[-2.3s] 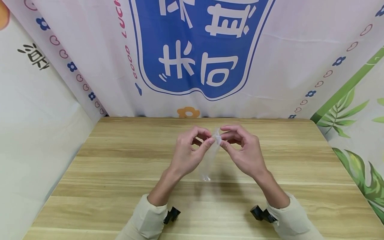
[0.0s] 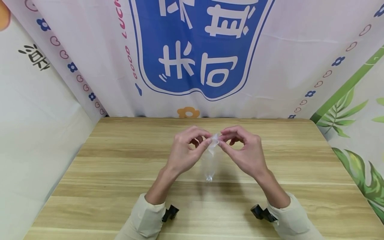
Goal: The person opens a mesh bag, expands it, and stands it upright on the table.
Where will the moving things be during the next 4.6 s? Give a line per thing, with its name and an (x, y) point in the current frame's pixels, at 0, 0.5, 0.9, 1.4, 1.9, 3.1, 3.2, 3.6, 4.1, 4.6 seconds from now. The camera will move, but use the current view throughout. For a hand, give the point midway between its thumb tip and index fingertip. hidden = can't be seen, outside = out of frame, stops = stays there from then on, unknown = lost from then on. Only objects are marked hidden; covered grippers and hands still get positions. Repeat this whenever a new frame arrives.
small translucent white mesh drawstring bag: (212, 155) (212, 152) (212, 152) (211, 152) (210, 154) (212, 148) (212, 148) (214, 144) (214, 142) (215, 139)
left hand: (206, 139) (204, 139) (204, 139) (206, 142) (206, 142) (202, 139) (202, 139) (198, 142) (202, 139) (203, 138)

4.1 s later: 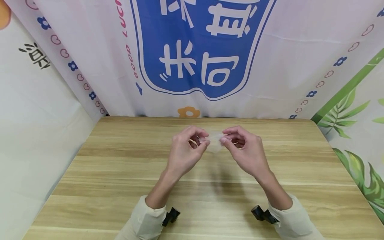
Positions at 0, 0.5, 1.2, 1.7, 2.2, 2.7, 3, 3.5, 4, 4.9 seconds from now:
small translucent white mesh drawstring bag: (215, 142) (216, 139) (213, 135) (215, 132) (213, 130) (215, 135) (217, 129) (212, 133) (216, 133) (217, 132)
right hand: (216, 137) (219, 137) (217, 135) (220, 133) (221, 135) (222, 134) (223, 133) (217, 138) (224, 134) (220, 135)

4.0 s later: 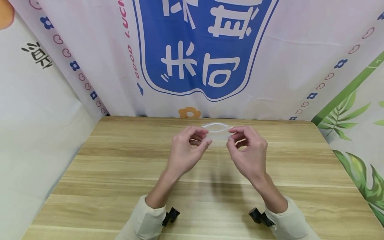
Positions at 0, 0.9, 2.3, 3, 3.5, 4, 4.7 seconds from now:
small translucent white mesh drawstring bag: (217, 134) (218, 133) (214, 136) (217, 141) (214, 137) (213, 134) (212, 140)
right hand: (225, 134) (221, 136) (220, 137) (222, 136) (220, 137) (218, 139) (212, 143)

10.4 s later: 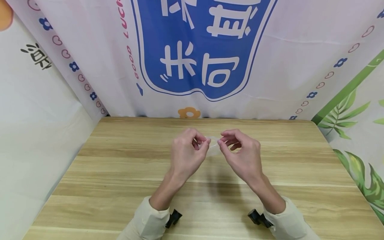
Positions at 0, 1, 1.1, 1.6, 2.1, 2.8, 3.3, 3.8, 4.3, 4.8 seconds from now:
small translucent white mesh drawstring bag: (214, 145) (213, 138) (214, 135) (214, 130) (215, 135) (215, 138) (213, 138) (214, 137) (214, 135) (216, 134)
right hand: (215, 138) (215, 136) (216, 135) (220, 135) (220, 134) (215, 137) (213, 138) (219, 136) (215, 137) (225, 132)

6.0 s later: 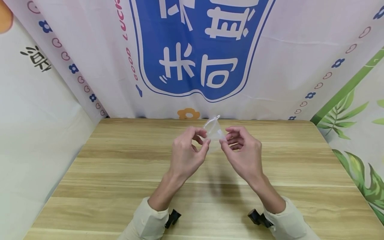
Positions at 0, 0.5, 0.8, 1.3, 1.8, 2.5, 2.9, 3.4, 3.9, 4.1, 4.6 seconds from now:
small translucent white mesh drawstring bag: (214, 133) (213, 134) (213, 134) (212, 138) (215, 142) (226, 140) (226, 140) (220, 131) (216, 130) (214, 131) (213, 133)
left hand: (202, 137) (200, 136) (201, 136) (202, 136) (203, 137) (210, 140) (209, 141) (202, 134) (198, 133) stops
right hand: (218, 136) (218, 136) (218, 136) (217, 136) (218, 135) (232, 130) (229, 131) (224, 134) (223, 133) stops

